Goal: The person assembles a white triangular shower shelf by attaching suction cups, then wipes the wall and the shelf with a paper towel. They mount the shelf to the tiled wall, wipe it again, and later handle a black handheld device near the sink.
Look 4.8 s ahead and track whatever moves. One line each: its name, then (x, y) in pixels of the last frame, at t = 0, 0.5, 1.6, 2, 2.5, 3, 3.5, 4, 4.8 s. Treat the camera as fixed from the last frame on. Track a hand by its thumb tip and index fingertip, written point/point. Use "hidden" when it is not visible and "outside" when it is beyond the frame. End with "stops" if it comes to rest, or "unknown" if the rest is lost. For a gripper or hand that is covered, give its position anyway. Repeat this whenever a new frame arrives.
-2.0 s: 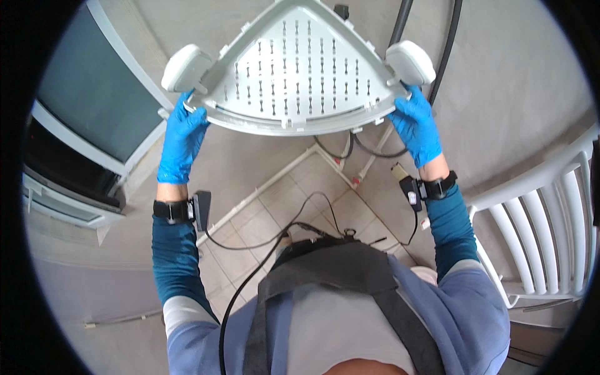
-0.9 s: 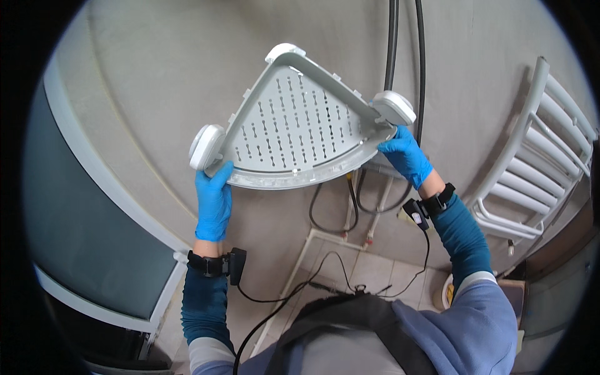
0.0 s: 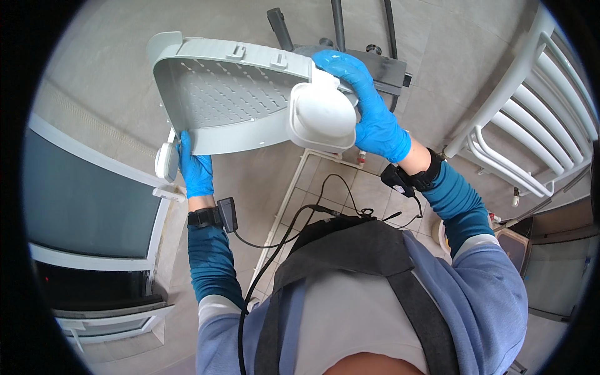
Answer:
white triangular shower shelf: (239, 94) (238, 98) (381, 127) (431, 120) (447, 131) (465, 139) (494, 113) (526, 120) (551, 117)
left hand: (185, 134)/(184, 125) (189, 135)/(185, 130) (313, 103)/(321, 93) (379, 79)/(387, 73) (415, 89)/(427, 89) (440, 98)/(452, 96) (469, 81)/(475, 81) (507, 85)/(510, 87) (536, 92)/(536, 92)
right hand: (323, 124)/(321, 66) (322, 122)/(325, 64) (427, 179)/(436, 164) (458, 185)/(470, 175) (458, 191)/(475, 189) (466, 196)/(479, 190) (501, 156)/(512, 158) (535, 162)/(542, 172) (565, 181)/(566, 185)

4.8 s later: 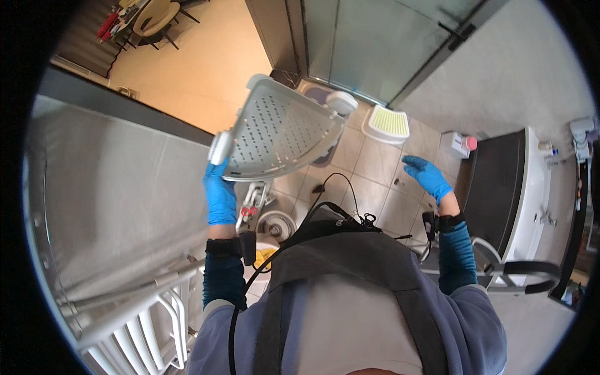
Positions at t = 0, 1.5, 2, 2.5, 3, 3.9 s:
white triangular shower shelf: (279, 131) (160, 52) (154, 36) (145, 29) (134, 30) (127, 28)
left hand: (224, 160)/(220, 149) (135, 81)/(133, 82) (134, 53)/(130, 56) (125, 42)/(122, 45) (118, 41)/(116, 44) (115, 34)/(113, 38)
right hand: (405, 171)/(404, 160) (196, 10)/(193, 11) outside outside/(172, 0) outside (135, 3)/(133, 4)

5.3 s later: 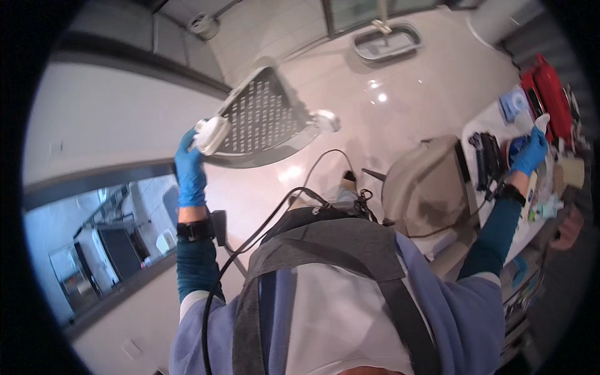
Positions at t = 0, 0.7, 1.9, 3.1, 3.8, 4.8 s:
white triangular shower shelf: (262, 120) (218, 197) (142, 203) (114, 230) (114, 240) (102, 228)
white paper towel: (542, 123) (174, 201) (104, 202) (90, 236) (95, 244) (84, 222)
left hand: (201, 143)/(198, 126) (196, 186)/(181, 178) (136, 211)/(127, 212) (112, 236)/(108, 239) (111, 245)/(109, 247) (102, 251)/(101, 250)
right hand: (533, 128)/(532, 126) (197, 190)/(190, 191) (118, 188)/(113, 192) (100, 229)/(99, 232) (103, 241)/(102, 244) (87, 220)/(86, 215)

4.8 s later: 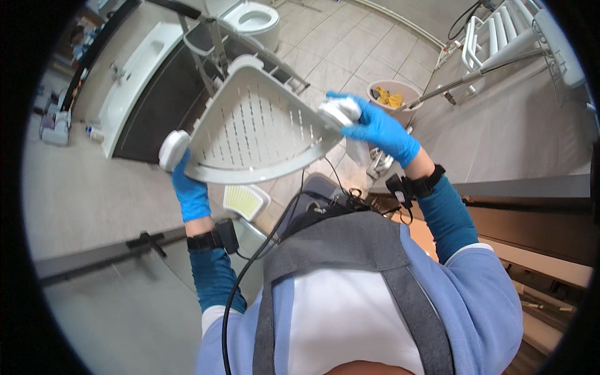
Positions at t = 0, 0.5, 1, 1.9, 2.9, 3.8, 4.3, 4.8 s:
white triangular shower shelf: (258, 127) (276, 68) (314, 34) outside outside outside outside outside
white paper towel: (349, 117) (385, 48) (389, 7) outside outside outside outside outside
left hand: (187, 153)/(183, 141) (208, 75)/(210, 69) (256, 21)/(258, 20) outside outside outside outside outside
right hand: (347, 125)/(336, 97) (388, 33)/(382, 27) (381, 15)/(383, 2) outside outside outside outside outside

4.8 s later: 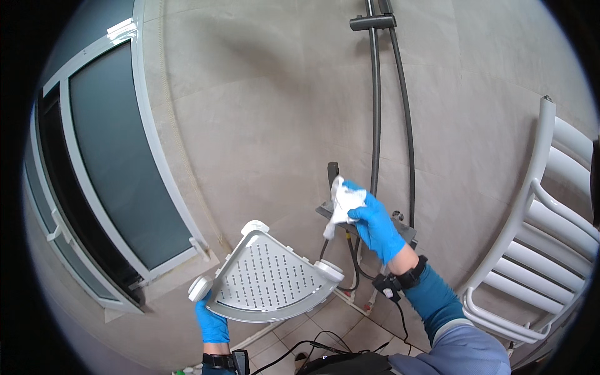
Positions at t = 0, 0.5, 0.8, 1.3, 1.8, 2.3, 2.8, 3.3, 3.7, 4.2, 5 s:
white triangular shower shelf: (265, 278) (271, 254) (263, 265) (254, 273) (251, 278) (248, 278) (247, 274) (249, 279) (251, 279) (245, 279) (242, 277)
white paper towel: (344, 203) (374, 82) (383, 32) (351, 13) outside (253, 63) (310, 79) (58, 186) (228, 40) (150, 211) (331, 312)
left hand: (206, 291)/(208, 281) (196, 258)/(201, 248) (183, 265)/(190, 254) (183, 279)/(188, 271) (180, 289)/(184, 280) (182, 287)/(186, 278) (180, 286)/(185, 277) (183, 289)/(188, 280) (183, 294)/(190, 283) (186, 292)/(188, 281) (190, 280)/(190, 267)
right hand: (353, 209)/(345, 184) (350, 60)/(351, 40) (381, 36)/(392, 25) (319, 23)/(319, 8) outside (238, 86)/(229, 68) (288, 86)/(281, 60) (70, 218)/(51, 214) (183, 48)/(189, 28) (156, 235)/(158, 230) (313, 302)/(298, 262)

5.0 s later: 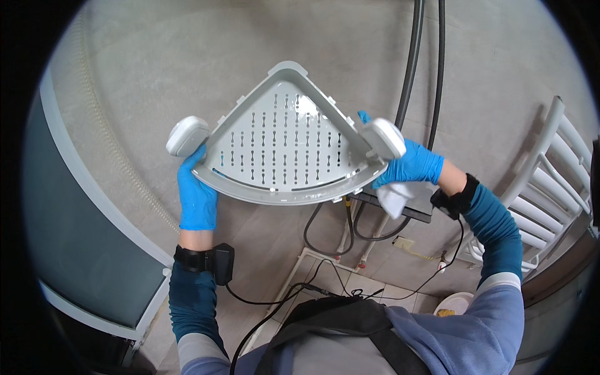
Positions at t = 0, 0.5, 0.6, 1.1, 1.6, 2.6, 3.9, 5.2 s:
white triangular shower shelf: (286, 139) (287, 138) (285, 141) (269, 101) (262, 67) (261, 64) (261, 66) (267, 66)
white paper towel: (394, 197) (368, 192) (373, 192) (364, 125) (357, 86) (346, 79) (339, 87) (334, 94)
left hand: (201, 148)/(204, 138) (199, 141)/(212, 128) (196, 143)/(209, 127) (200, 131)/(201, 114) (196, 105)/(188, 89) (212, 105)/(166, 81) (213, 99)/(173, 70) (226, 105)/(237, 73)
right hand: (373, 182)/(361, 125) (366, 172)/(382, 126) (369, 168)/(382, 122) (369, 85)/(367, 72) (368, 45)/(353, 43) (365, 39)/(346, 41) (343, 50)/(342, 48) (343, 52)/(343, 57)

